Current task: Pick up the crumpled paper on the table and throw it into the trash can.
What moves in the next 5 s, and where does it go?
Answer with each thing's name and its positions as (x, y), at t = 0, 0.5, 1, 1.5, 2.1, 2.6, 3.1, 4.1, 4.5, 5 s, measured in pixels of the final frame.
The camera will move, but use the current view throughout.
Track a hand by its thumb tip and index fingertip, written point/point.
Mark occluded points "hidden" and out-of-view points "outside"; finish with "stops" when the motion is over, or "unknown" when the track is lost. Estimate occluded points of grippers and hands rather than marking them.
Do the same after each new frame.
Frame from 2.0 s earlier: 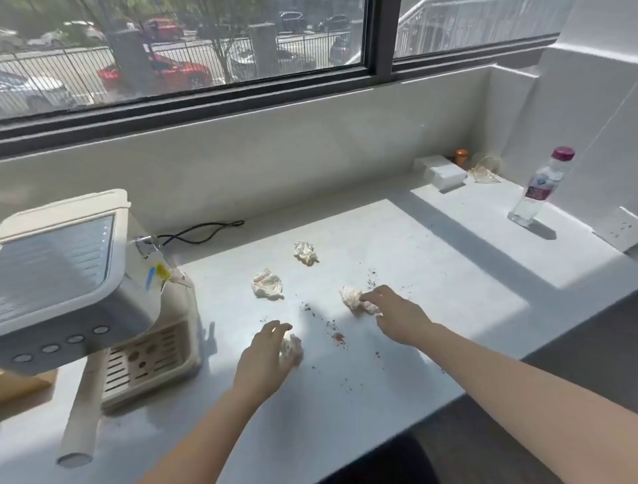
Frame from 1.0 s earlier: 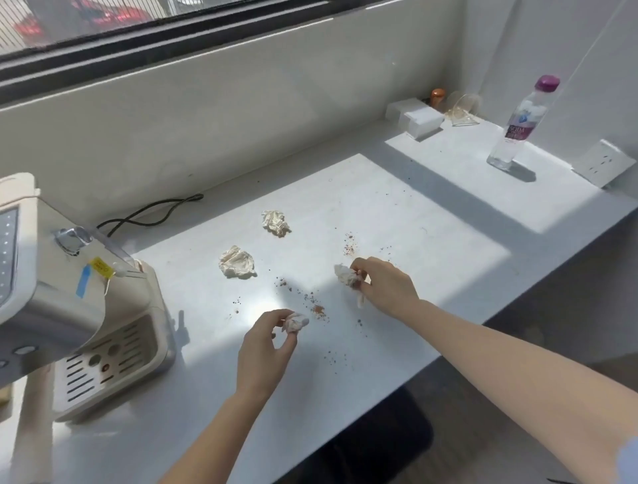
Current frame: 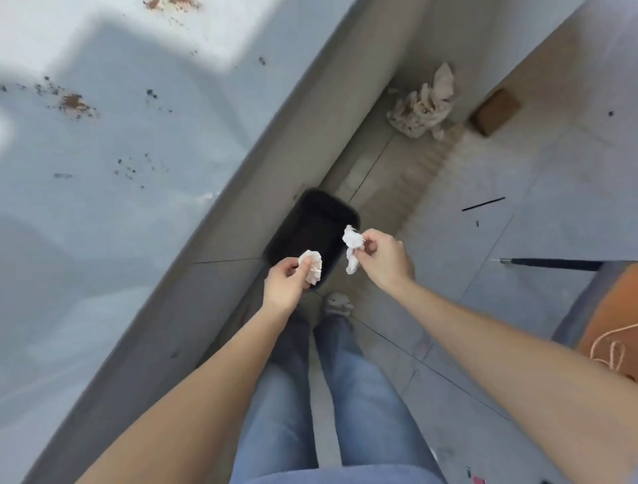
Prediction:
crumpled white paper: outside outside outside outside outside outside outside outside (229, 84) (326, 257)
crumpled white paper: outside outside outside outside outside outside outside outside (242, 45) (341, 233)
left hand: (311, 257)/(315, 267) (292, 240)/(289, 243) (307, 242)/(294, 228) (311, 261)/(284, 200) outside outside outside outside (218, 91)/(194, 83) (323, 270)/(316, 269)
right hand: (355, 247)/(357, 248) (345, 265)/(335, 241) (340, 240)/(342, 211) (302, 192)/(288, 121) outside outside outside outside (274, 57)/(263, 57) (350, 252)/(350, 254)

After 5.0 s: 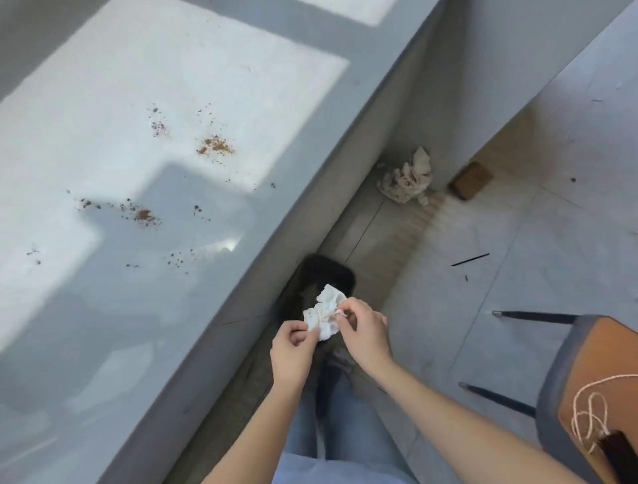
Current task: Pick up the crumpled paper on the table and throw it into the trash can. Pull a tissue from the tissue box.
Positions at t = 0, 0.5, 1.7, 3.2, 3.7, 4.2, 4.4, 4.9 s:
crumpled white paper: (320, 319) (309, 309) hidden hidden hidden hidden hidden hidden
left hand: (318, 330)/(312, 330) (306, 311)/(303, 312) (311, 300)/(286, 244) outside outside outside outside outside
right hand: (339, 315)/(339, 317) (325, 312)/(323, 312) (298, 256)/(300, 208) outside outside outside outside outside

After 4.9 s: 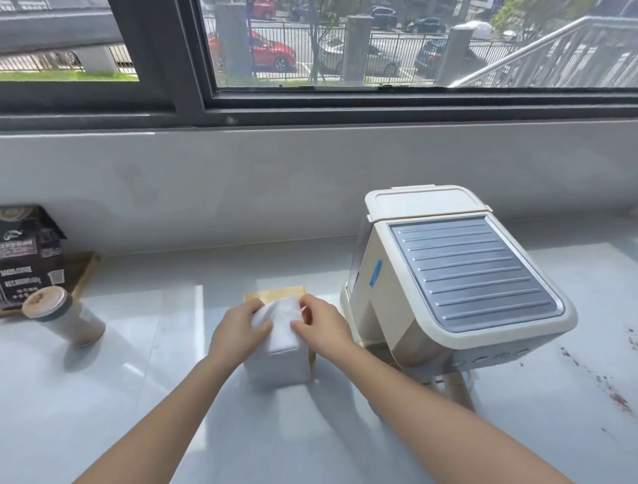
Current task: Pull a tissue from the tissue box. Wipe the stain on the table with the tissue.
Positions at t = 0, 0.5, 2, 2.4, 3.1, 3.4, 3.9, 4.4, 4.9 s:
white tissue: (279, 344) (286, 347) (284, 334) (285, 347) (251, 376) outside outside outside outside
left hand: (268, 322)/(263, 324) (271, 310)/(271, 297) (274, 331)/(280, 326) (264, 339)/(273, 337) (236, 373)/(251, 364) outside/(324, 460) outside outside outside
right hand: (295, 322)/(298, 318) (293, 305)/(296, 309) (297, 317)/(293, 312) (300, 328)/(297, 325) (296, 358)/(289, 352) (370, 459)/(351, 432) outside outside outside

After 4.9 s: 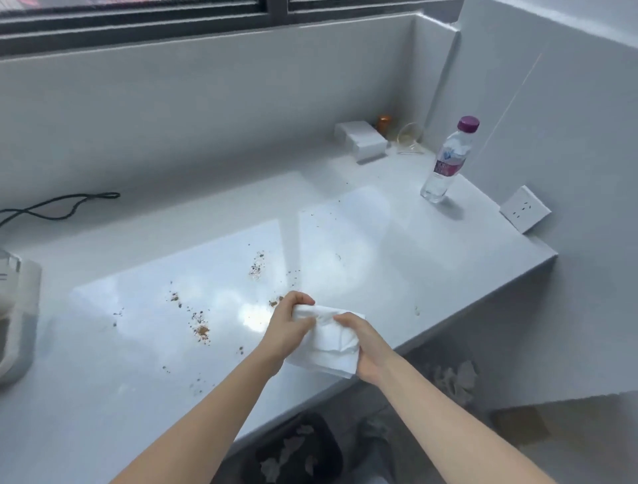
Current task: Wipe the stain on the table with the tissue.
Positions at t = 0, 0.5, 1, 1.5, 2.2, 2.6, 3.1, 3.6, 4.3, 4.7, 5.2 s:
white tissue: (326, 341) (369, 300) (356, 311) (319, 308) (109, 355) (105, 339) (113, 310) (195, 300) (244, 302) (208, 304) (161, 279)
left hand: (307, 322)/(314, 307) (348, 289)/(350, 273) (348, 288)/(352, 289) (299, 295)/(300, 281) (109, 356)/(90, 344) (107, 345)/(92, 326) (148, 297)/(129, 281) (224, 300)/(213, 276) (256, 293)/(255, 279) (191, 305)/(193, 284) (151, 286)/(155, 267)
right hand: (329, 319)/(318, 322) (364, 280)/(352, 285) (343, 287)/(334, 295) (299, 292)/(302, 286) (314, 259)/(302, 241) stops

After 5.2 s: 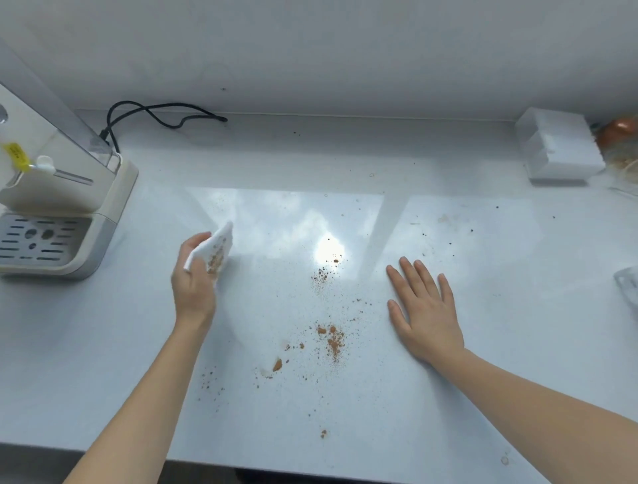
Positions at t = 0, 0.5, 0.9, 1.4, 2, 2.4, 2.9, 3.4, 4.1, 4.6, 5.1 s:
white tissue: (212, 253) (257, 292) (219, 280) (226, 242) (333, 283) (336, 311) (192, 317) (138, 385) (202, 398) (158, 409) (155, 413)
left hand: (199, 259)/(212, 237) (276, 287)/(283, 272) (244, 272)/(241, 241) (254, 238)/(254, 210) (359, 298)/(378, 269) (357, 298)/(373, 277) (170, 296)/(188, 276) (159, 362)/(165, 333) (216, 368)/(175, 357) (177, 377)/(138, 368) (176, 384)/(141, 367)

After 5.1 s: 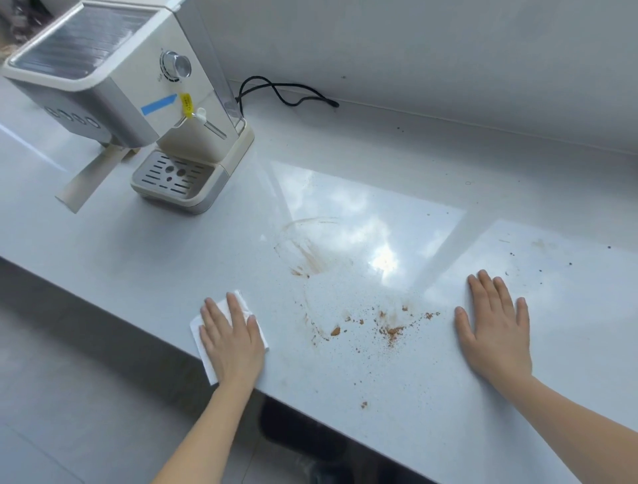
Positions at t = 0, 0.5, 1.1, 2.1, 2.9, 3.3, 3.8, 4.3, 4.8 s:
white tissue: (227, 335) (285, 356) (263, 248) (300, 229) (323, 275) (314, 289) (348, 315) (392, 315) (413, 330)
left hand: (248, 319)/(225, 296) (307, 333)/(275, 321) (285, 248)/(281, 220) (324, 237)/(329, 209) (343, 291)/(362, 264) (338, 290)/(342, 259) (372, 309)/(357, 273) (420, 321)/(415, 283) (402, 294)/(403, 252)

